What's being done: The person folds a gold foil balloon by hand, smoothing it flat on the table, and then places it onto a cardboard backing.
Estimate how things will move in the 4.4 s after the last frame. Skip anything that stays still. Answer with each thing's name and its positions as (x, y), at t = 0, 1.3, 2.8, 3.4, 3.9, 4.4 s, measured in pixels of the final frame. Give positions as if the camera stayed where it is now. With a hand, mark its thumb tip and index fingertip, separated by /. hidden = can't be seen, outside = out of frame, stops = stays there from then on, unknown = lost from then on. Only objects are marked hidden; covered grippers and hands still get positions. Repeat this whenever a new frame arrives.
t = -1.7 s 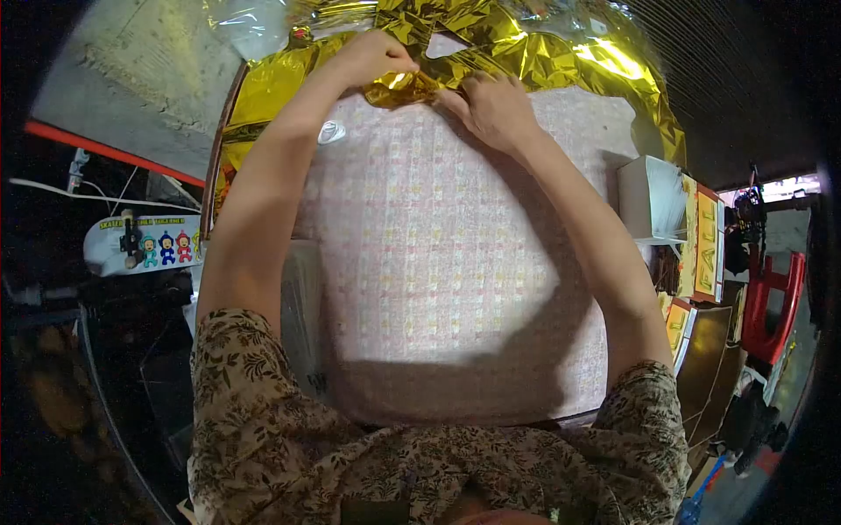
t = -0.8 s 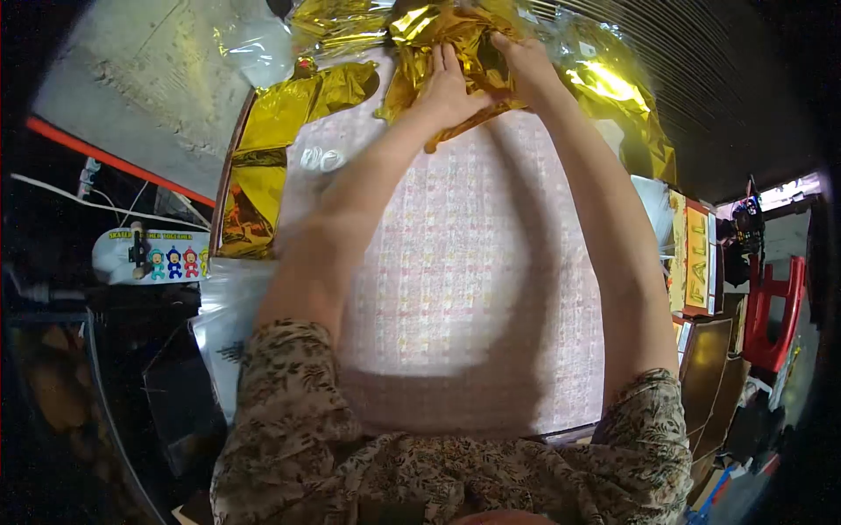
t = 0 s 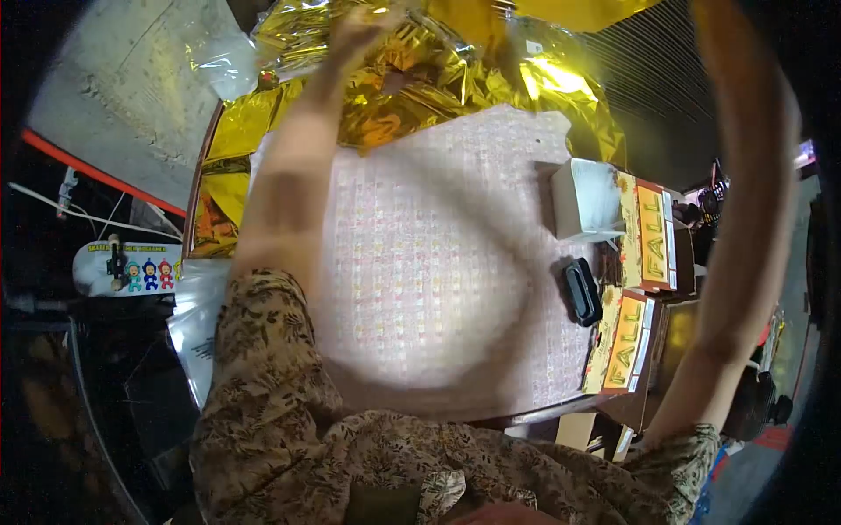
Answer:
gold foil letter A balloon: (552, 10) (408, 295) (411, 254) stops
gold foil letter L balloon: (236, 138) (236, 138) (254, 167) (245, 175) (250, 176) (252, 174)
left hand: (398, 25)/(395, 11) (306, 286)/(327, 279) (208, 208)/(214, 206) (190, 203)/(191, 197) (186, 214)/(189, 201) (192, 227)/(187, 220)

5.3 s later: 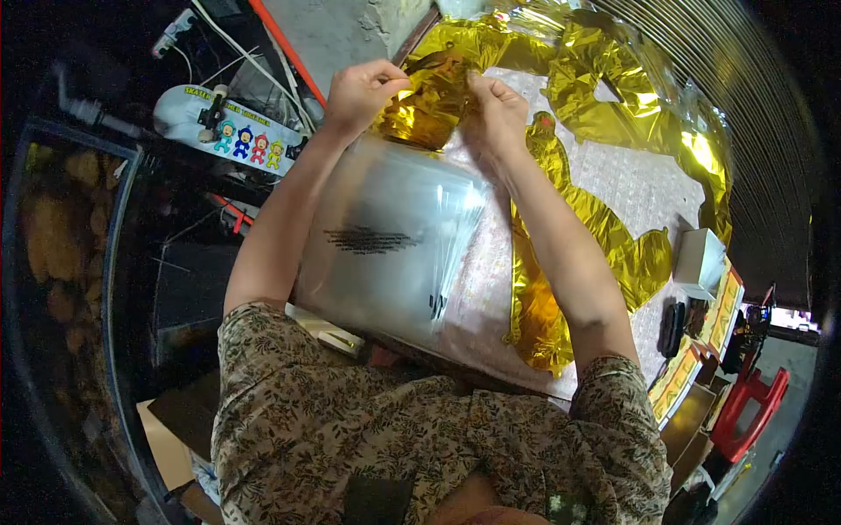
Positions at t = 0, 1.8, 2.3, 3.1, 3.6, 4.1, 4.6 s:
gold foil letter L balloon: (434, 87) hidden hidden (631, 250) (609, 256) (611, 243) (600, 244)

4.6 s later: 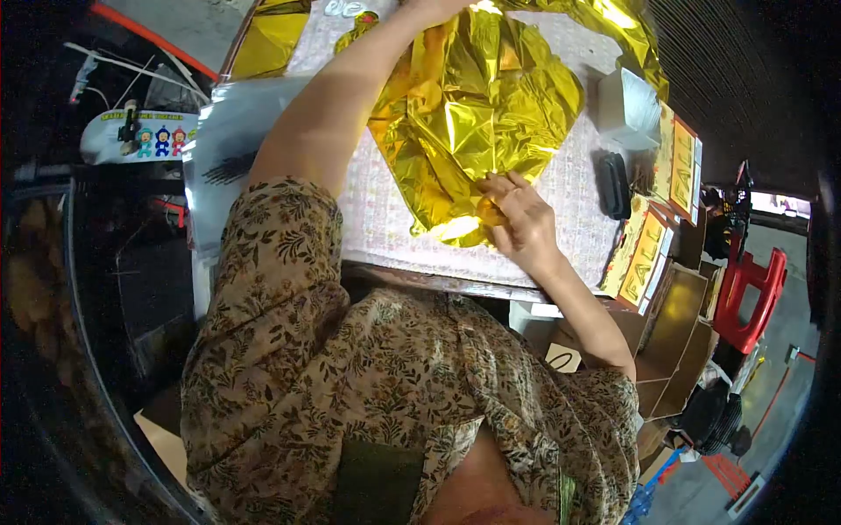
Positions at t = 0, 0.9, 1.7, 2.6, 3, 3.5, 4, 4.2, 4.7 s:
gold foil letter L balloon: (484, 105) (503, 117) (493, 106) stops
left hand: (478, 0)/outside (499, 104)/(511, 76) (432, 153)/(433, 112) (438, 152)/(441, 113) (435, 151)/(437, 115) (433, 149)/(436, 115) (459, 135)/(463, 100) (488, 123)/(498, 91) (510, 118)/(523, 86)
right hand: (492, 215)/(489, 194) (489, 213)/(487, 196) (469, 218)/(474, 176) unknown

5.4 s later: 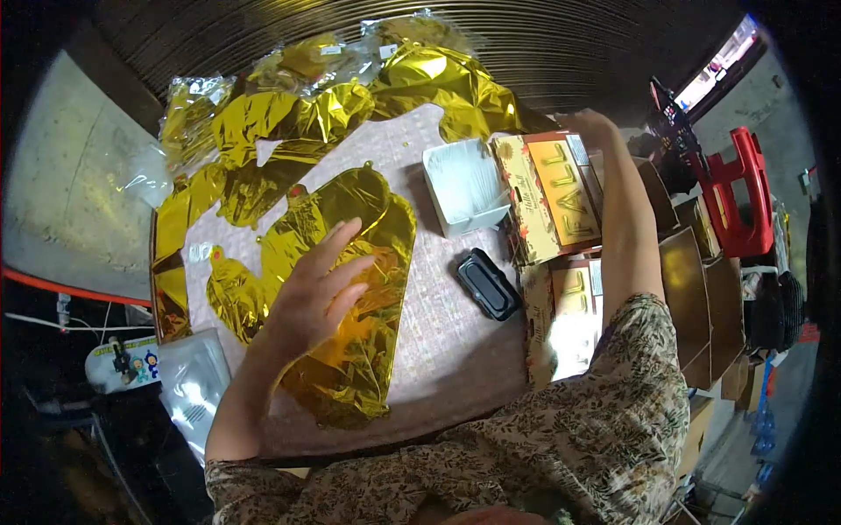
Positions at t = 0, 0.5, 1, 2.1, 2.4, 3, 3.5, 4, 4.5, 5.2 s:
gold foil letter L balloon: (453, 85) (439, 74) (514, 94) (436, 63) (304, 45) (141, 202) (181, 344) (269, 315) (298, 324) (300, 344)
left hand: (358, 287)/(368, 259) (510, 113)/(507, 90) (511, 91)/(502, 88) (418, 31)/(405, 32) (191, 19)/(191, 23) (84, 98)/(87, 107) (129, 339)/(98, 284) (226, 332)/(222, 310) (235, 245)/(235, 236) (251, 320)/(248, 307)
right hand: (553, 115)/(558, 124) (549, 63)/(546, 66) (564, 98)/(563, 101) (465, 113)/(465, 104) (431, 98)/(447, 114) (200, 78)/(242, 83) (44, 296)/(51, 258) (130, 53)/(187, 13) (340, 465)/(320, 452) (362, 409)/(336, 401)

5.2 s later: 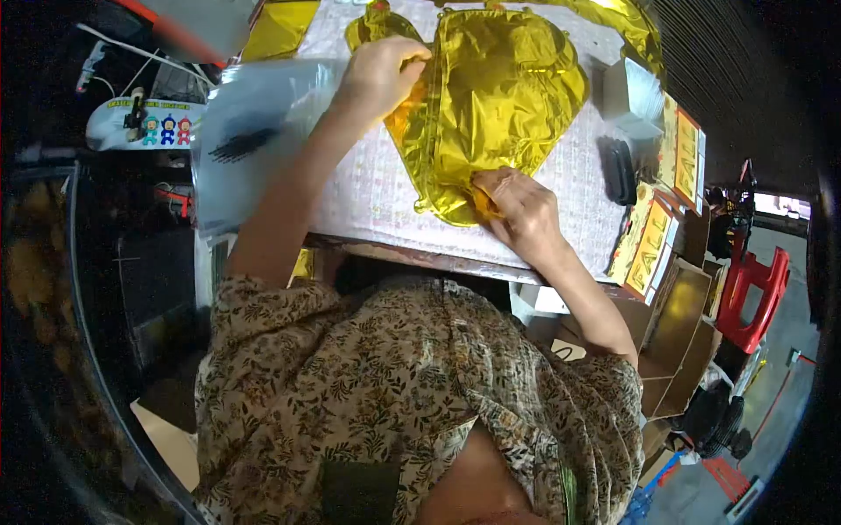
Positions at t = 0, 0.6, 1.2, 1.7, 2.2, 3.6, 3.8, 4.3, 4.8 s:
gold foil letter A balloon: (410, 131) (410, 131) (410, 131) (410, 131) (410, 131) (403, 71) (408, 61) (468, 63) (466, 79)
gold foil letter L balloon: (484, 105) (475, 118) (513, 91) stops
left hand: (419, 63)/(427, 50) (423, 103)/(431, 90) (420, 103)/(428, 87) (425, 100)/(438, 80) (440, 108)/(439, 87) (387, 76)/(348, 63) (414, 74)/(385, 59) (472, 111)/(478, 92) (436, 74)/(459, 57)
right hand: (490, 209)/(482, 182) (487, 155)/(487, 113) (484, 144)/(488, 107) stops

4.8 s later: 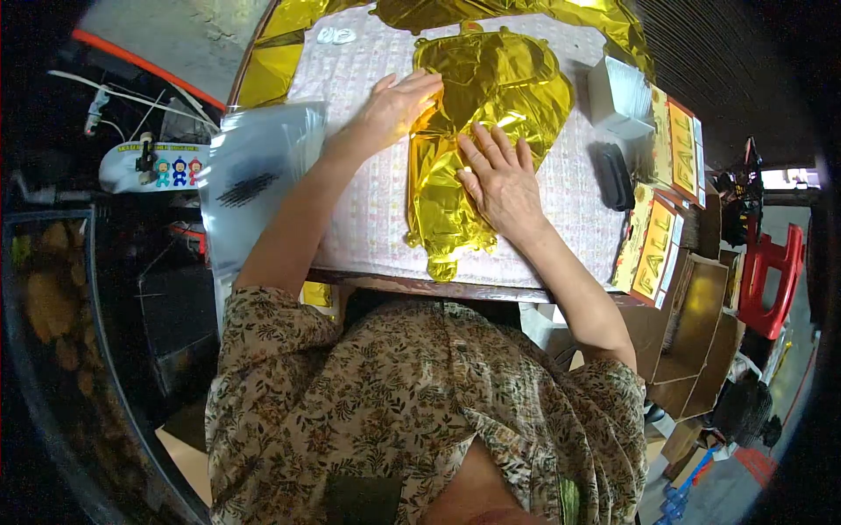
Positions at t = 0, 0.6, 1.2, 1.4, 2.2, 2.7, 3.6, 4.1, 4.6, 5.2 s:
gold foil letter A balloon: (447, 105) (452, 143) stops
gold foil letter L balloon: (497, 102) (497, 102) (497, 102) (497, 102) (497, 102) (497, 102) (500, 124) (494, 134) (490, 134) (487, 131)
left hand: (418, 104)/(438, 84) (427, 105)/(438, 84) (430, 105)/(439, 85) (430, 105)/(438, 86) (458, 92)/(466, 67) (480, 99)/(481, 65) (481, 100)/(482, 72) (482, 101)/(479, 73) (482, 101)/(476, 77) (482, 103)/(472, 73)

